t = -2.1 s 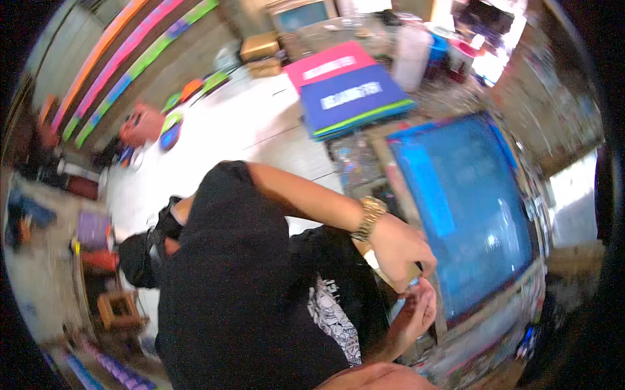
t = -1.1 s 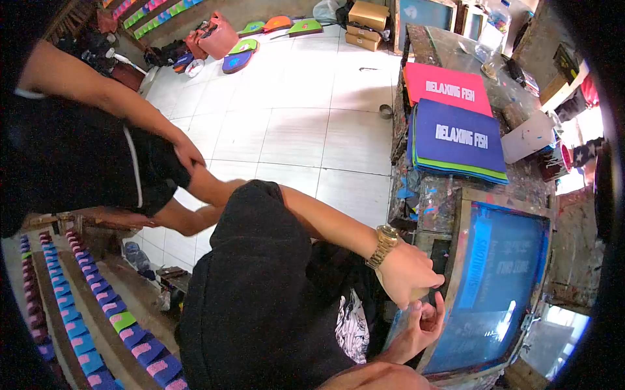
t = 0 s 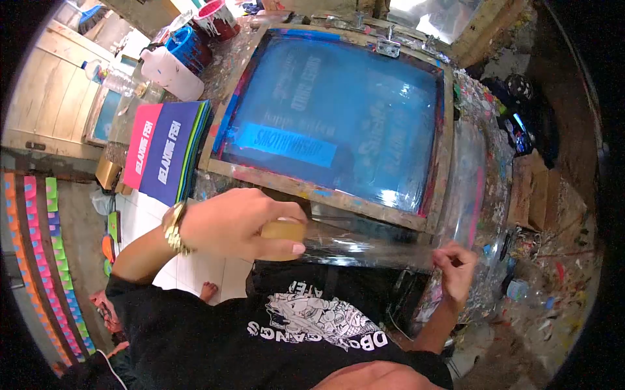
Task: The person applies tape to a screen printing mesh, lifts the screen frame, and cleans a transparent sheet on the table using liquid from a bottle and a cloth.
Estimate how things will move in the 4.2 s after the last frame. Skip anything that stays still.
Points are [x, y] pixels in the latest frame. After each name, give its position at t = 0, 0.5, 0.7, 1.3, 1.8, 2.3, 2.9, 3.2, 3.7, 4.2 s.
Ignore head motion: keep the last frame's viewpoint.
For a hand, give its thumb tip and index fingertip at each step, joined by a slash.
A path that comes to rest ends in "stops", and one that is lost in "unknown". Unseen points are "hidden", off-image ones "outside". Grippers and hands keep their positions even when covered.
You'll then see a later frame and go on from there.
roll of clear packing tape: [281, 237] [193, 228] [177, 232] [152, 245] [141, 264] [200, 240] [266, 223] stops
strip of clear tape: [369, 253] [347, 306] [340, 326] [350, 384] outside [411, 238] [410, 197] [389, 147] [405, 81] [400, 76]
left hand: [297, 260]/[301, 235] [226, 294]/[239, 288] [215, 313]/[219, 314] [196, 372]/outside outside [223, 320]/[226, 323] [296, 248]/[294, 229] [365, 194]/[355, 117] [367, 78]/[364, 77] [370, 69]/[362, 60]
right hand: [434, 255]/[434, 255] [446, 296]/[458, 292] [449, 311]/[463, 303] [465, 355]/[480, 353] [466, 373]/[481, 366] [454, 259]/[458, 255] [466, 205]/[471, 196] [444, 155]/[442, 142] [439, 91]/[439, 90] [432, 92]/[434, 86]

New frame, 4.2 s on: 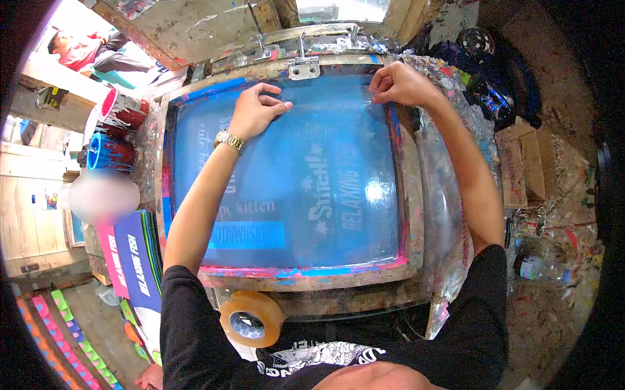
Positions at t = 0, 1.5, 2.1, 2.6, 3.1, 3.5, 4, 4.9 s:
left hand: [291, 107]/[279, 96] [290, 101]/[284, 88] [324, 99]/[322, 92] [312, 92]/[308, 89] [309, 106]/[305, 96] [307, 108]/[303, 94] [318, 114]/[309, 100] [293, 108]/[294, 104]
right hand: [376, 102]/[376, 91] [383, 94]/[379, 85] [399, 91]/[397, 85] [370, 103]/[375, 90] [382, 92]/[384, 70] [382, 106]/[379, 99] [390, 101]/[381, 93] [384, 103]/[384, 101]

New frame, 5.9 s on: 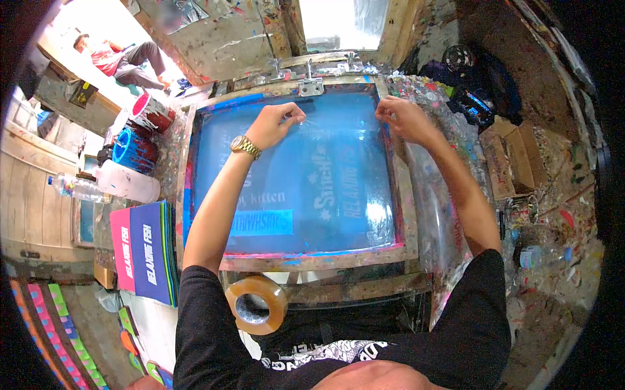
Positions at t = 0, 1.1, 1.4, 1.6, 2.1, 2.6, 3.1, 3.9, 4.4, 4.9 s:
left hand: [301, 119]/[301, 117] [299, 113]/[298, 114] [298, 110]/[300, 113] [297, 111]/[298, 114] [296, 110]/[298, 109] [306, 124]/[305, 114] [307, 125]/[305, 121] [304, 122]/[297, 121] [310, 133]/[304, 121] [307, 129]/[302, 122]
right hand: [381, 116]/[383, 114] [380, 107]/[377, 108] [378, 106]/[378, 108] [378, 108]/[378, 107] [380, 112]/[373, 111] [372, 124]/[373, 115] [369, 123]/[371, 118] [371, 123]/[383, 120] [374, 127]/[378, 121] [368, 133]/[365, 120]

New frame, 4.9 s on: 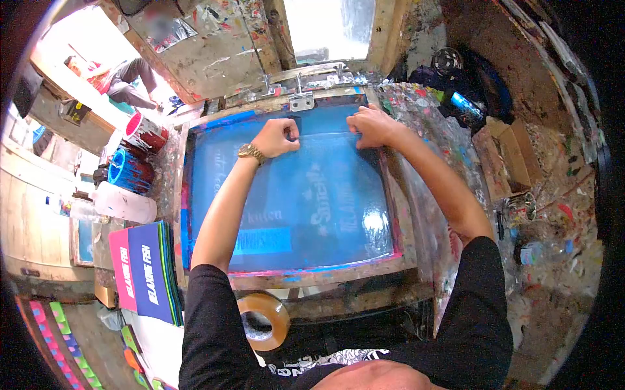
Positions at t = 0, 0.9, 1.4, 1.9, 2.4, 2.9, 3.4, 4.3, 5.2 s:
roll of clear packing tape: [262, 321] [262, 321] [255, 318] [230, 340] [164, 373] [171, 175] [155, 173] [162, 169] [162, 169]
strip of clear tape: hidden hidden hidden [345, 352] outside [421, 278] [392, 254] [327, 129] [328, 140]
left hand: [299, 144]/[294, 138] [266, 231]/[266, 209] [278, 346]/[261, 337] [263, 369]/[233, 347] outside [174, 170]/[174, 160] [172, 147]/[157, 144] [288, 134]/[286, 133] [293, 132]/[290, 134]
right hand: [361, 144]/[357, 132] [338, 261]/[323, 239] [292, 325]/[285, 317] [439, 324]/[439, 319] [473, 309]/[478, 310] [439, 261]/[437, 253] [406, 222]/[400, 211] [363, 115]/[361, 113] [357, 118]/[359, 121]

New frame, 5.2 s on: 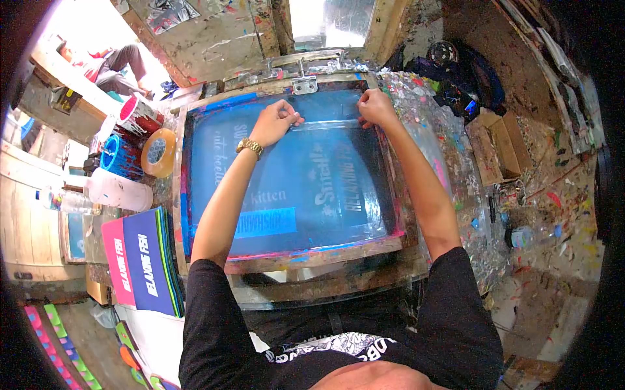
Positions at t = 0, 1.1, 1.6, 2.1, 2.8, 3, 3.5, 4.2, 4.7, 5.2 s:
left hand: [297, 114]/[294, 116] [300, 126]/[290, 123] [321, 127]/[321, 115] [316, 126]/[314, 109] [246, 267]/[239, 258] [236, 280]/[231, 273] [256, 277]/[250, 269] [292, 263]/[282, 249] [313, 184]/[305, 164] [357, 167]/[341, 140]
right hand: [358, 103]/[359, 106] [364, 111]/[363, 108] [340, 127]/[344, 117] [449, 389]/outside outside outside outside [336, 177]/[347, 132] [322, 163]/[323, 128] [384, 212]/[389, 183]

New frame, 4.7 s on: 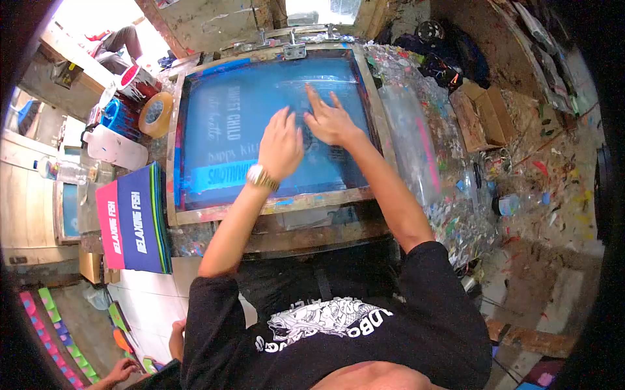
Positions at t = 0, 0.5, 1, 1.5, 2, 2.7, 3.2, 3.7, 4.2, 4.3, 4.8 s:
wooden screen printing frame with blue mesh: [273, 132] [273, 132] [273, 132] [277, 129] [277, 129] [267, 122] [279, 158] [282, 173] [271, 163] [271, 162] [252, 143]
left hand: [299, 131]/[292, 114] [342, 121]/[327, 99] [330, 113]/[329, 93] [323, 215]/[316, 189] [333, 203]/[316, 173] [337, 187]/[279, 162] [213, 230]/[178, 171] [180, 200]/[189, 156] [168, 222]/[189, 168] [166, 271]/[160, 189] [228, 247]/[198, 230]
right hand: [308, 115]/[309, 84] [364, 151]/[368, 127] [347, 187]/[355, 165] [343, 202]/[350, 183] [435, 179]/[443, 167] [389, 175]/[419, 129] [374, 205]/[395, 172] [381, 213]/[404, 177] [378, 210]/[397, 170] [380, 206]/[400, 165] [383, 178]/[411, 130]

